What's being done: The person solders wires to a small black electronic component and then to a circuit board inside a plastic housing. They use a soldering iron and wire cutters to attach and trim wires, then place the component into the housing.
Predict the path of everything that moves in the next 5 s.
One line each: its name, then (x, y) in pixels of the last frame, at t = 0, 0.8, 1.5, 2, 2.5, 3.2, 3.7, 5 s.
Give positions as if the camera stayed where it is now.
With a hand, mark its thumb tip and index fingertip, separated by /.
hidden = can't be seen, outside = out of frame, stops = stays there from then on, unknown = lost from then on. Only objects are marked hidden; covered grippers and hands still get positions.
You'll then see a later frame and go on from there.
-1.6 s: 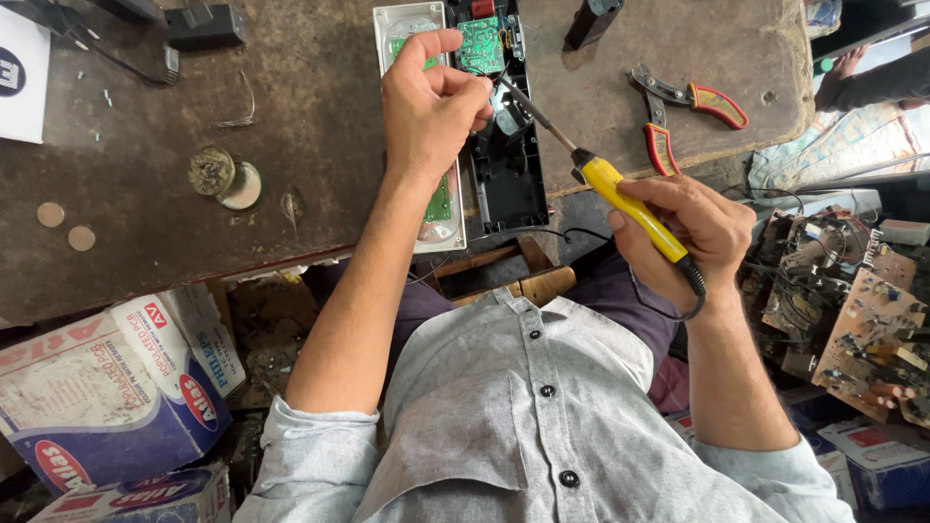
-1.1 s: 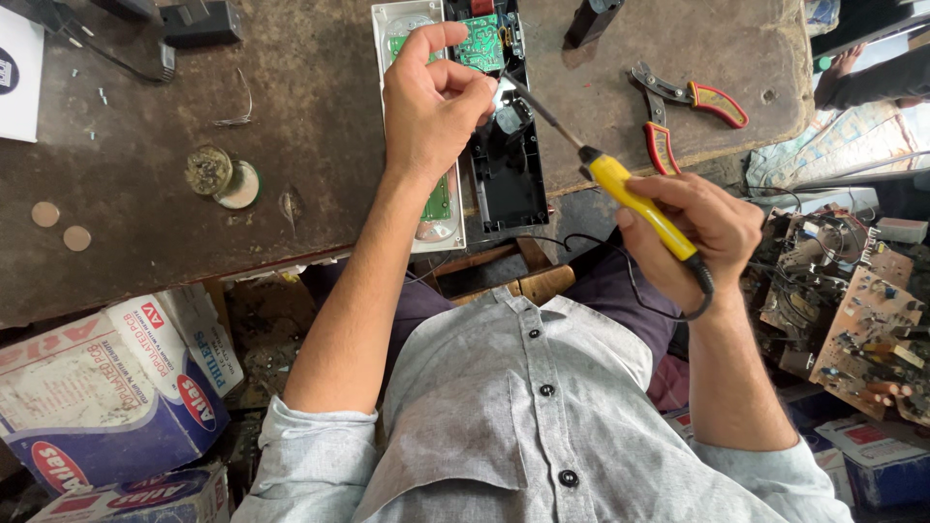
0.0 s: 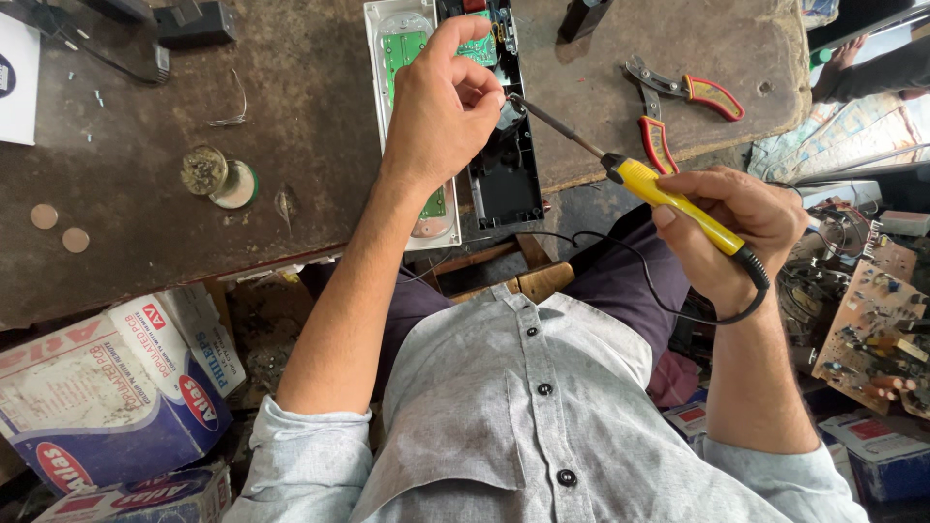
yellow soldering iron: (642, 180) (641, 182) (640, 181) (640, 182) (640, 183) (655, 183) (710, 192) (779, 194)
thin red wire: (504, 97) (506, 100) (507, 100) (508, 99) (508, 99) (507, 98) (502, 96) (484, 94)
left hand: (495, 92)/(488, 28) (496, 93)/(488, 28) (499, 92)/(490, 23) (498, 93)/(489, 27) (498, 92)/(489, 25) (497, 90)/(488, 29) (494, 90)/(482, 30) (486, 15)/(467, 21)
right hand: (665, 201)/(673, 187) (662, 203)/(669, 189) (661, 203)/(667, 189) (660, 204)/(667, 190) (658, 205)/(666, 188) (676, 199)/(684, 189) (729, 217)/(730, 208) (806, 220)/(805, 211)

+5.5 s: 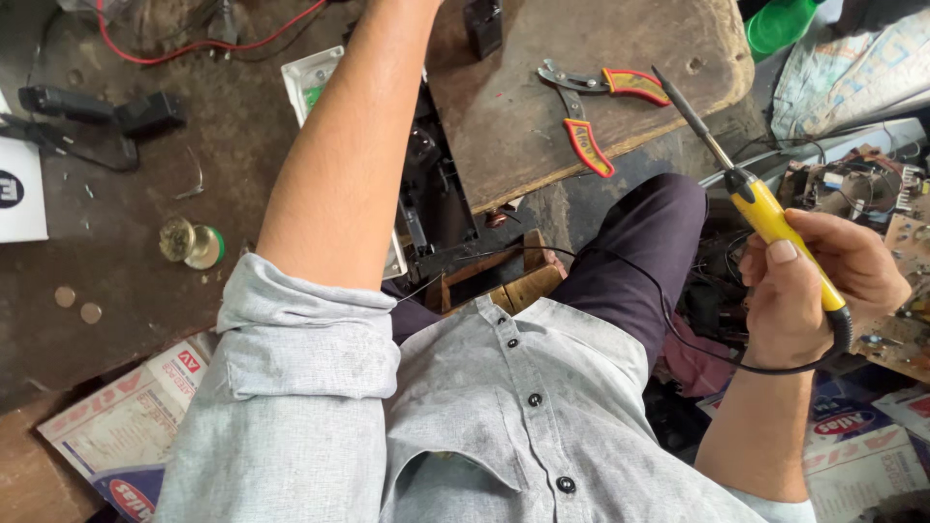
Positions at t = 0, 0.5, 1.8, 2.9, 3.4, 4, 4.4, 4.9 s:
yellow soldering iron: (759, 206) (715, 195) (587, 187) (440, 95) (438, 78) (434, 70) (430, 70) (430, 80)
thin red wire: (403, 135) (403, 135) (403, 135) hidden hidden hidden (383, 124) (384, 117)
right hand: (789, 216)/(789, 207) (762, 237)/(751, 216) (581, 255)/(592, 234) (375, 180)/(410, 101) (370, 166)/(409, 80) (366, 156)/(405, 69) (365, 157)/(406, 69) (381, 151)/(407, 103)

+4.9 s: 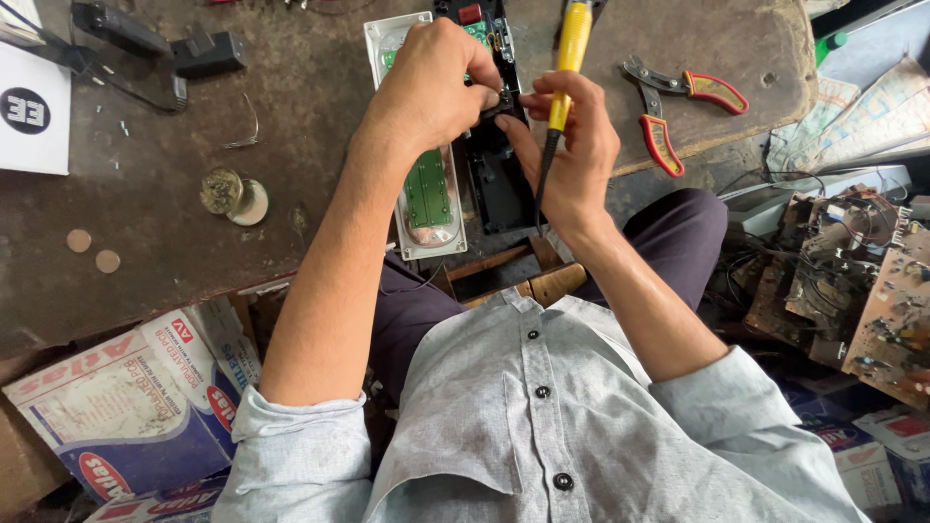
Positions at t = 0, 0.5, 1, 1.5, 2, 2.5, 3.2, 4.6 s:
yellow soldering iron: (574, 35) (562, 31) (658, 168) (634, 207) (607, 199) (610, 196) (616, 193) (606, 193)
right hand: (496, 105)/(548, 55) (492, 96)/(535, 48) (668, 223)/(689, 173) (650, 232)/(655, 216) (620, 221)/(627, 193) (628, 223)/(634, 197) (632, 221)/(639, 193) (625, 225)/(625, 188)

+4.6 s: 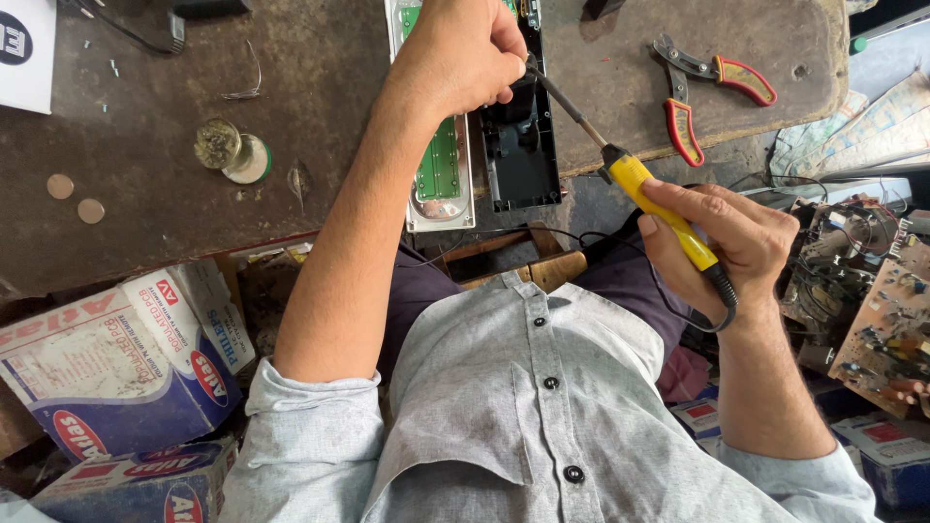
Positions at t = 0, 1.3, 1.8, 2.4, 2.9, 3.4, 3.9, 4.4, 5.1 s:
yellow soldering iron: (632, 177) (889, 115) (773, 216) (580, 185) hidden hidden hidden hidden hidden
left hand: (508, 64)/(514, 62) (503, 64)/(507, 65) (506, 67)/(508, 67) (503, 55)/(507, 7) (359, 163)/(350, 142) (481, 235)/(470, 217) (530, 215)/(534, 184) (529, 204)/(529, 199) (525, 200)/(527, 199)
right hand: (649, 213)/(654, 174) (927, 230)/(901, 170) (756, 220)/(758, 205) (569, 186)/(572, 174) (529, 177)/(526, 164) (633, 153)/(636, 173) (547, 37)/outside (554, 63)/outside (551, 65)/(531, 0)

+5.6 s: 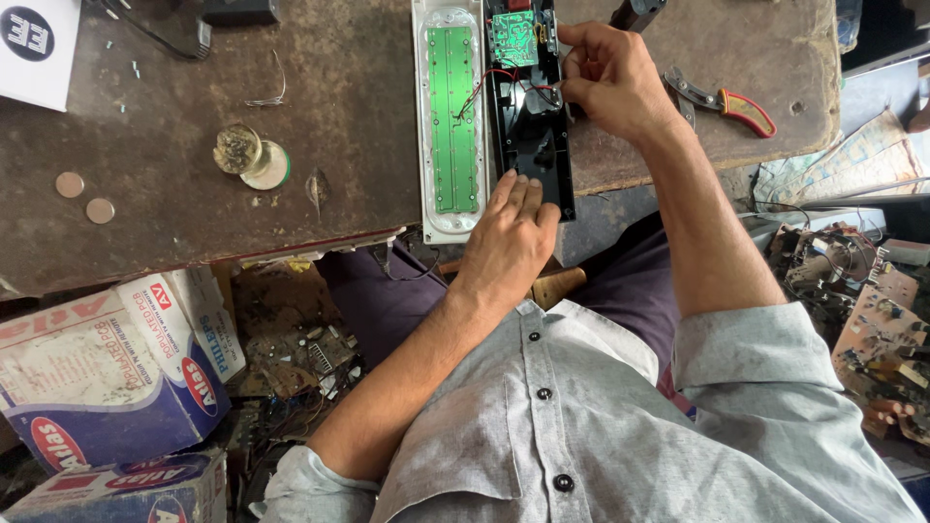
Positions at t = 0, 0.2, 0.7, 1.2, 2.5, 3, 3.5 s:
right hand: (565, 87)/(551, 30) (564, 88)/(556, 42) (568, 92)/(551, 43) (568, 92)/(548, 44) (584, 63)/(583, 18) (603, 20)/outside unknown

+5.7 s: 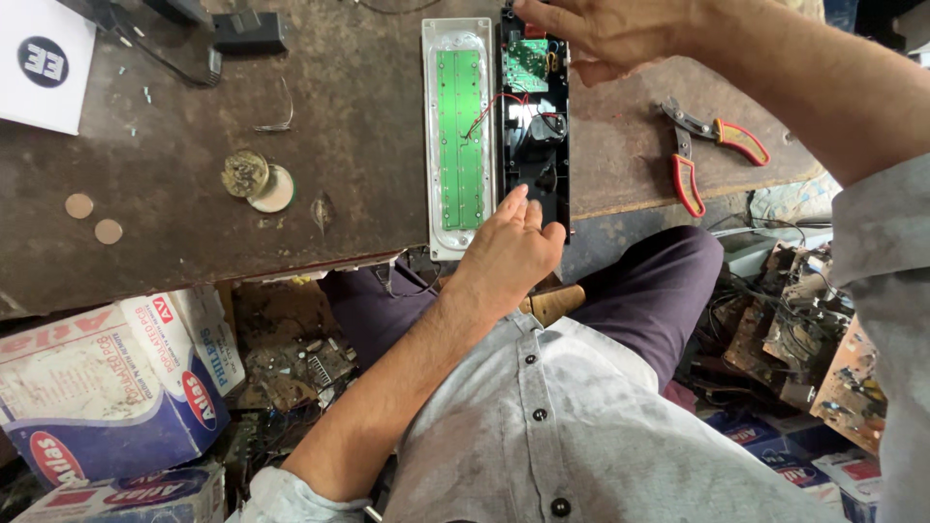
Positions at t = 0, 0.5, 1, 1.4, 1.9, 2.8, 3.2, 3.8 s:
left hand: (541, 236)/(535, 234) (531, 236)/(533, 232) (532, 235)/(532, 231) (531, 231)/(534, 234) (531, 233)/(535, 237) (537, 233)/(537, 232) (513, 282)/(496, 268) (326, 223)/(347, 247)

